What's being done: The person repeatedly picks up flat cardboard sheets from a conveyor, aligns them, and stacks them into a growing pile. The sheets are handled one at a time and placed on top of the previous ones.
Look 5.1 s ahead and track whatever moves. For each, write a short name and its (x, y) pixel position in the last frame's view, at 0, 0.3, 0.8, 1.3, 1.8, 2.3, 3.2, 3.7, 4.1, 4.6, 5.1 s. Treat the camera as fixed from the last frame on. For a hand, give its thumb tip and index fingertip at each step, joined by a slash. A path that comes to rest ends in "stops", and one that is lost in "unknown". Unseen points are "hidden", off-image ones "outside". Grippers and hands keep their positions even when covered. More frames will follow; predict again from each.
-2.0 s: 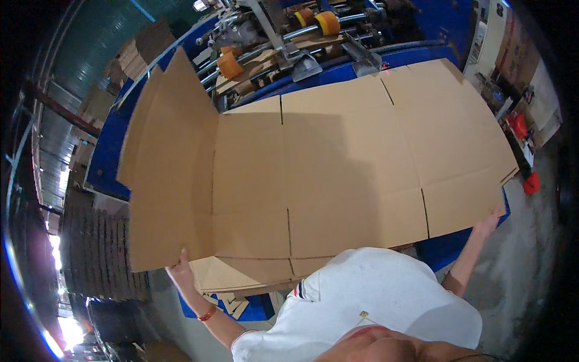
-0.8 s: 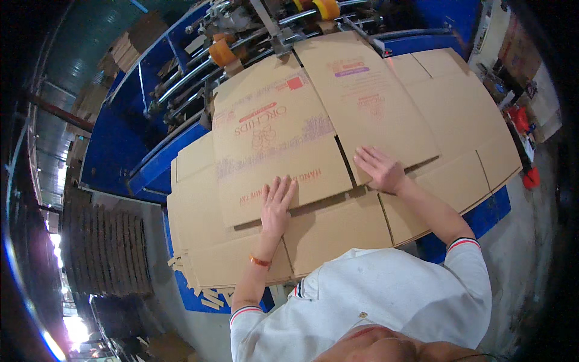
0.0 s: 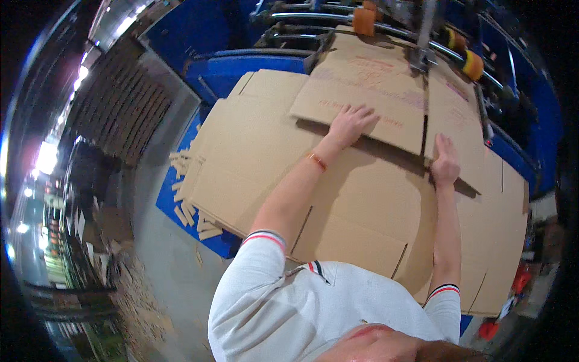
printed cardboard box blank: (398, 100) (392, 58) (392, 58) (392, 58) (392, 58) hidden hidden hidden hidden hidden hidden
printed cardboard box blank: (362, 199) (362, 199) (325, 164) (350, 168) (365, 171) (388, 180) (396, 136) (401, 86) (395, 57) stops
small cardboard scrap strip: hidden hidden hidden hidden hidden hidden hidden hidden hidden (244, 83) (229, 72)
left hand: (361, 125)/(377, 115) (341, 104)/(338, 84) (223, 129)/(214, 135) (184, 133)/(182, 136) (203, 198)/(189, 174) (216, 157)/(208, 146) (324, 176)/(353, 166) (338, 107)/(338, 91) (233, 112)/(219, 113) (246, 85)/(237, 92) (234, 81)/(231, 85)
right hand: (440, 153)/(440, 136) (449, 129)/(462, 120) (448, 133)/(456, 122) (439, 197)/(447, 183) (477, 315)/(471, 314) (472, 304)/(483, 304) (414, 216)/(419, 197) (441, 148)/(457, 136) (447, 160)/(456, 150) (459, 164)/(466, 158) (462, 163)/(465, 158)

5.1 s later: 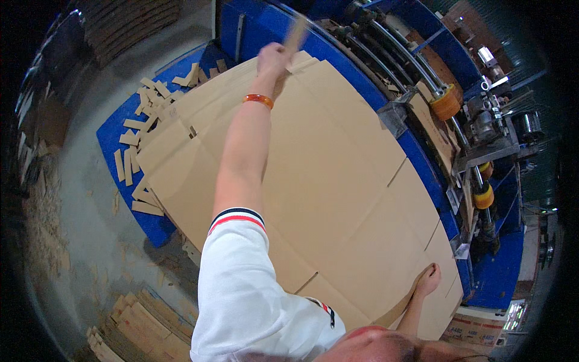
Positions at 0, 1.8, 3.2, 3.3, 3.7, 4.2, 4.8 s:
printed cardboard box blank: (321, 190) (333, 220) (383, 241) (382, 239) (385, 239) (365, 224) (373, 228)
left hand: (293, 52)/(283, 52) (178, 184)/(160, 173) (313, 274)/(348, 276) (311, 275)/(346, 280) (310, 282)/(348, 281) (346, 116)/(322, 124) (350, 128)/(320, 128)
right hand: (432, 268)/(435, 264) (389, 356)/(389, 358) (391, 338)/(405, 333) (370, 328)/(384, 320) (364, 326)/(380, 313) (442, 278)/(431, 274) (439, 279)/(431, 283)

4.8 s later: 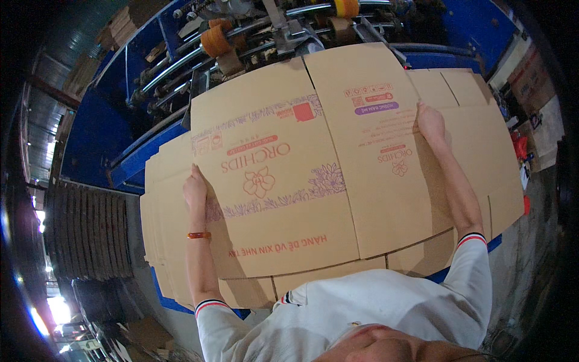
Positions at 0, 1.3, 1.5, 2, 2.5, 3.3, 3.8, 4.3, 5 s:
printed cardboard box blank: (312, 158) (292, 123) (289, 103) (253, 59) (253, 59) (253, 59) hidden hidden hidden
printed cardboard box blank: (330, 270) (330, 270) (330, 270) (330, 270) (276, 225) (297, 203) (301, 256) (327, 203) (262, 90)
left hand: (193, 166)/(196, 181) (277, 205)/(269, 176) (271, 168)/(258, 145) (163, 227)/(157, 227) (150, 232)/(144, 243) (164, 289)/(146, 277) (178, 263)/(170, 257) (267, 261)/(286, 244) (206, 189)/(197, 174)
right hand: (417, 102)/(421, 113) (370, 179)/(366, 150) (363, 139)/(361, 113) (369, 95)/(371, 79) (376, 115)/(376, 101) (505, 229)/(499, 224) (469, 228)/(477, 215) (377, 249)/(378, 223) (378, 160)/(382, 134)

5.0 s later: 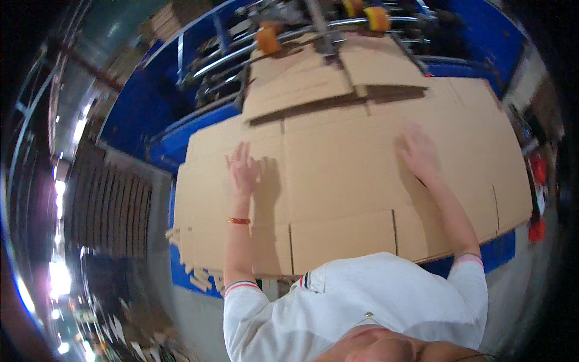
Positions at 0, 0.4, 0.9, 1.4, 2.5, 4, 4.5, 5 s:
printed cardboard box blank: (344, 176) (325, 180) (327, 178) (324, 185) (352, 155) (315, 54) stops
left hand: (249, 160)/(243, 146) (194, 202)/(188, 209) (183, 198)/(173, 205) (123, 214)/(124, 188) (255, 219)/(250, 206) (202, 187)/(190, 189) (203, 149)/(194, 157) (192, 147)/(193, 149)
right hand: (402, 149)/(406, 127) (427, 167)/(430, 150) (429, 167)/(431, 151) (448, 191)/(454, 176) (467, 197)/(474, 179) (408, 121)/(408, 112) (419, 118)/(419, 112) (424, 117)/(424, 110)

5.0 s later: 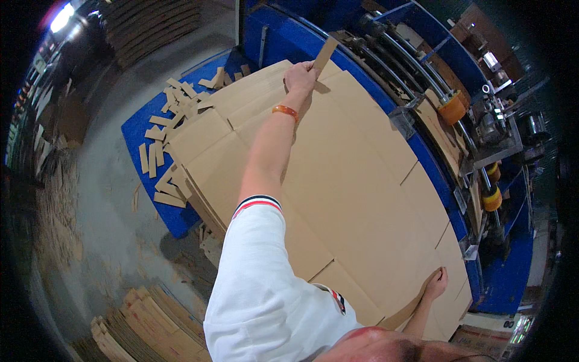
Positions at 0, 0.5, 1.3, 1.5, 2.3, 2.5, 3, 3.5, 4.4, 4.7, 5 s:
printed cardboard box blank: (335, 195) (330, 192) (370, 219) (364, 235) (403, 252) (423, 269) (428, 249) (475, 175) stops
printed cardboard box blank: hidden hidden hidden hidden (307, 289) (307, 289) (307, 289) (307, 289) (378, 249) (398, 277) (419, 293)
left hand: (311, 61)/(305, 62) (269, 90)/(250, 86) (321, 27)/(313, 45) (203, 240)/(246, 168) (289, 212)/(294, 195) (329, 259)/(358, 255) (348, 230)/(374, 238) (373, 178)/(391, 167) (242, 80)/(222, 73) (274, 47)/(257, 25) outside/(371, 150)
right hand: (441, 270)/(444, 266) (441, 266)/(443, 263) (413, 300)/(419, 294) (401, 339)/(405, 341) (419, 358)/(425, 358) (423, 346)/(433, 345) (386, 296)/(402, 287) (422, 266)/(436, 260) (414, 332)/(419, 329) (412, 332)/(416, 331) (395, 352)/(399, 359)

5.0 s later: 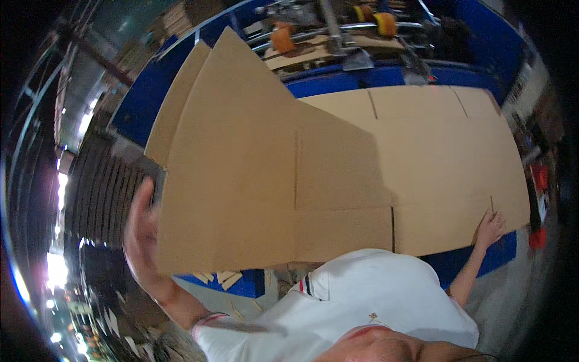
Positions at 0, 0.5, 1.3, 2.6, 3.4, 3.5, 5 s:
printed cardboard box blank: (335, 172) (349, 162) (361, 139) (320, 60) (320, 60) (320, 60) hidden
printed cardboard box blank: hidden (268, 250) (268, 250) (318, 181) (328, 178) (325, 180) (360, 146)
left hand: (143, 238)/(147, 198) (207, 222)/(201, 212) (304, 219)/(324, 200) (200, 187)/(188, 192) (165, 209)/(166, 210) (155, 216)/(161, 211) (313, 221)/(331, 203)
right hand: (489, 210)/(500, 210) (507, 230)/(503, 225) (434, 199)/(433, 180) (413, 109)/(416, 97) (447, 170)/(451, 158) (452, 174)/(458, 162) (407, 218)/(405, 197)

